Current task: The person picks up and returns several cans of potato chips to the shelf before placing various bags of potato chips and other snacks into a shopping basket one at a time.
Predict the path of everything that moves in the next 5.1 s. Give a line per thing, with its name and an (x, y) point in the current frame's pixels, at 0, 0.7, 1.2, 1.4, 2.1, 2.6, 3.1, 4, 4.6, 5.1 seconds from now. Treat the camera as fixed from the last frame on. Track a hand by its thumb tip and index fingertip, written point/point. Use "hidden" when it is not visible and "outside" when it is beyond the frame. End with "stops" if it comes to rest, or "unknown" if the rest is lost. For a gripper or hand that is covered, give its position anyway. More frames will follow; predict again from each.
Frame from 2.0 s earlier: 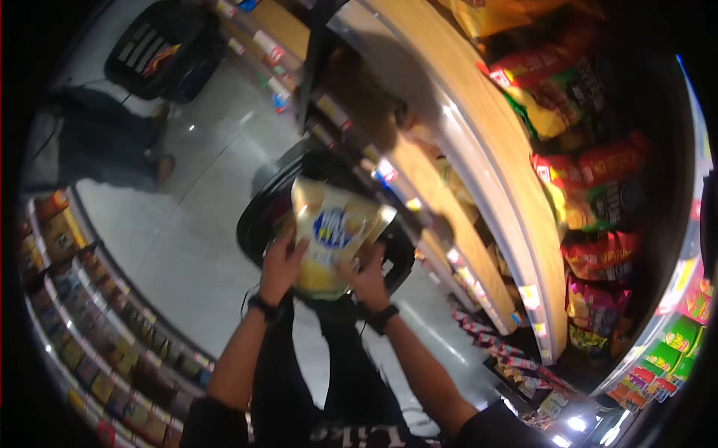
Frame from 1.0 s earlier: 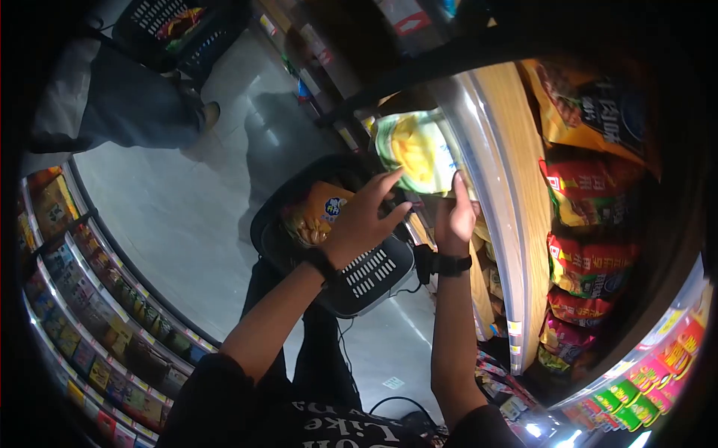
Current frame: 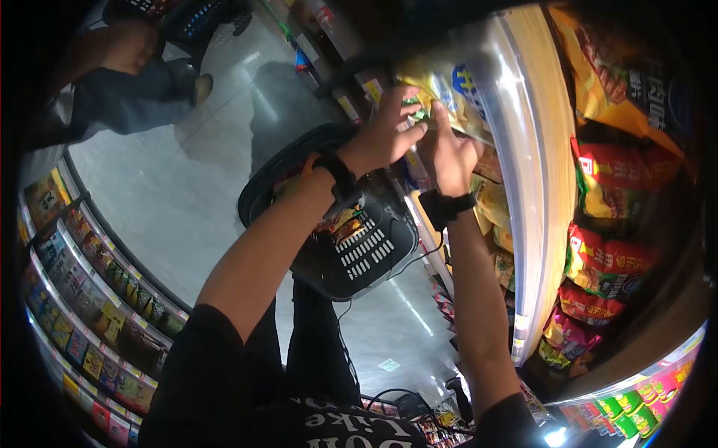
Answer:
pale cream bag of potato sticks: (451, 92) (446, 101) (461, 105) (467, 106) (467, 106) hidden hidden hidden hidden hidden
orange bag of potato sticks: (314, 168) (314, 168) (314, 168) (314, 168) (333, 199) (457, 215) (497, 196) (495, 184) (473, 191) (473, 191)
bright yellow bag of potato sticks: hidden hidden (295, 193) (295, 193) (295, 193) (295, 193) (295, 193) (314, 189) (325, 187) (322, 196)
left hand: (421, 128)/(416, 92) (426, 134)/(429, 113) (301, 221)/(302, 218) (289, 242)/(290, 237) (292, 237)/(287, 226) (404, 243)/(418, 211) (459, 179)/(482, 161) (386, 179)/(399, 157) (302, 191)/(299, 177) (311, 199)/(302, 185)
right hand: (439, 107)/(444, 106) (403, 265)/(411, 253) (356, 273)/(357, 268) (336, 233)/(342, 231) (327, 225)/(335, 213) (461, 252)/(472, 240) (471, 210)/(504, 207) (445, 197)/(486, 194) (377, 268)/(395, 252) (373, 285)/(386, 269)

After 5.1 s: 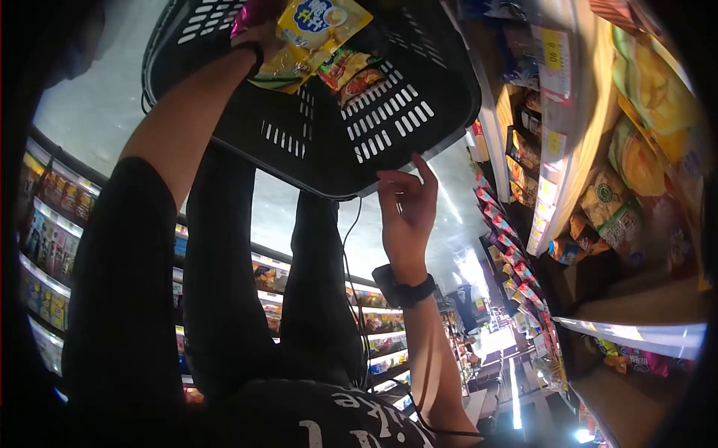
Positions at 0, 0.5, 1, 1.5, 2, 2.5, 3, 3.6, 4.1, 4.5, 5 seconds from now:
bright yellow bag of potato sticks: (305, 34) (347, 92) (491, 266) (644, 251) (678, 235) (681, 184) (679, 163) stops
green and red chip bag: (346, 67) (346, 67) (346, 67) (346, 67) (346, 67) (346, 67) (346, 67) (330, 47) (321, 40) (312, 54) (245, 277)
left hand: (287, 42)/(274, 26) (316, 108)/(302, 101) (431, 283)/(382, 283) (600, 234)/(607, 201) (670, 241)/(700, 230) unknown
right hand: (385, 186)/(413, 155) (380, 168)/(409, 141) (475, 242)/(458, 205) (594, 227)/(607, 200) (629, 195)/(649, 199) (623, 163)/(628, 153) (623, 188)/(638, 196) (468, 236)/(488, 223) (456, 253)/(466, 242) (423, 254)/(428, 246) (409, 415)/(434, 401)

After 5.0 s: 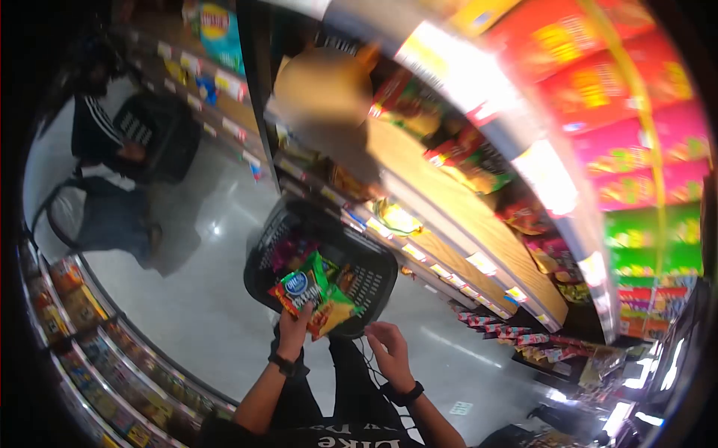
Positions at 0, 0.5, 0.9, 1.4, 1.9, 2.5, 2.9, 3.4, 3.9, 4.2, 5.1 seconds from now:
green and red chip bag: (312, 295) (354, 341) (453, 297) (466, 203) (449, 174) stops
magenta chip bag: (286, 254) (286, 254) (286, 254) (286, 254) (286, 254) (286, 254) (286, 254) (290, 249) (320, 301) (387, 342) (501, 445)
left hand: (309, 303)/(306, 296) (334, 349)/(339, 330) (448, 297)/(436, 284) (458, 189)/(460, 166) (414, 207)/(412, 167) (261, 307)/(260, 301) (262, 295)/(259, 288) (245, 296)/(246, 291) (318, 321)/(304, 280) (379, 370)/(363, 335) outside/(441, 425)
right hand: (370, 335)/(374, 324) (390, 361)/(389, 332) (462, 325)/(469, 289) (482, 209)/(485, 194) (455, 193)/(468, 175) (373, 290)/(379, 275) (294, 255)/(298, 242) (293, 254)/(295, 253) (334, 301)/(336, 297) (397, 358)/(403, 344) outside/(501, 430)

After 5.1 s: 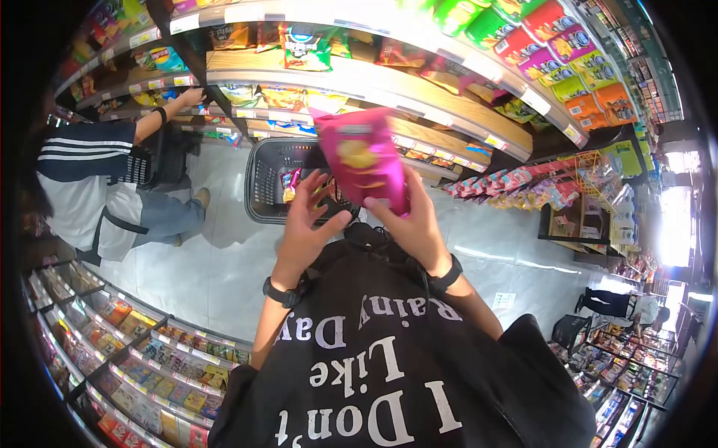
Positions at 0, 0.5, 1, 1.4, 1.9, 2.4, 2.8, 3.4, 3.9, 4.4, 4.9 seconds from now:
magenta chip bag: (363, 159) (422, 134) (459, 92) (448, 90) (476, 115) (474, 99) (463, 80) stops
left hand: (347, 213)/(324, 171) (395, 153)/(401, 143) (442, 101)/(435, 100) (447, 96)/(439, 86) (420, 113)/(418, 109) (349, 152)/(351, 153) (284, 183)/(290, 184) (286, 209)/(285, 207) (295, 212)/(297, 210) stops
right hand: (370, 203)/(385, 167) (448, 157)/(453, 127) (460, 109)/(460, 102) (455, 97)/(455, 94) (484, 123)/(485, 113) (478, 112)/(488, 111) (410, 123)/(415, 114) (295, 186)/(302, 182) (295, 189)/(298, 190) (287, 185)/(288, 179) (287, 180)/(288, 172)

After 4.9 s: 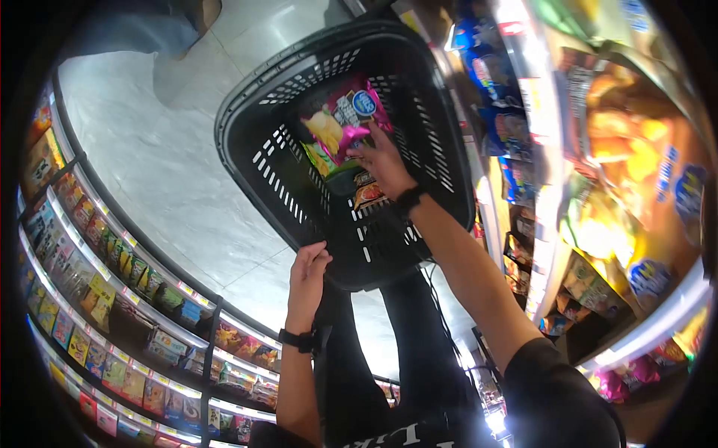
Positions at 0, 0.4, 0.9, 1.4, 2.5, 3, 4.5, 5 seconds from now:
magenta chip bag: (348, 120) (434, 353) (579, 446) (610, 398) (628, 376) stops
lime green chip bag: (328, 164) (328, 164) (328, 164) (328, 164) (328, 164) (328, 164) (407, 393) (473, 403)
left hand: (322, 255)/(323, 245) (420, 392)/(394, 336) outside (609, 422)/(630, 401) (462, 347)/(466, 334) (359, 283)/(363, 276) (396, 420)/(405, 384) (458, 417)/(473, 406)
right hand: (359, 149)/(370, 122) (488, 409)/(503, 365) outside/(591, 437) (605, 396)/(611, 395) (530, 368)/(535, 361) (382, 165)/(369, 156) outside/(471, 444) (504, 431)/(517, 417)

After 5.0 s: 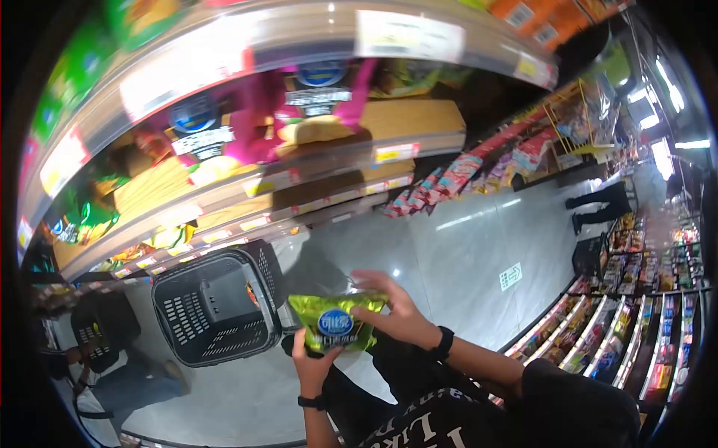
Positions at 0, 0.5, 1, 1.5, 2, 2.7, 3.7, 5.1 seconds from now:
lime green chip bag: (335, 323) (426, 174) (437, 103) (423, 91) stops
orange and black snack bag: (252, 293) (252, 293) (252, 293) (252, 293) (252, 293) (249, 297) (203, 352) (311, 183)
left hand: (340, 347)/(314, 329) (437, 215)/(415, 190) (428, 131)/(409, 99) (298, 325)/(284, 311) (215, 384)/(214, 380) (232, 368)/(233, 364) (197, 365)/(204, 354) (306, 207)/(295, 196)
right hand: (357, 311)/(358, 278) (462, 232)/(478, 196) (449, 125)/(453, 113) (445, 122)/(447, 113) (256, 326)/(252, 318) (253, 289)/(252, 284) (213, 355)/(209, 352) (332, 167)/(332, 161)

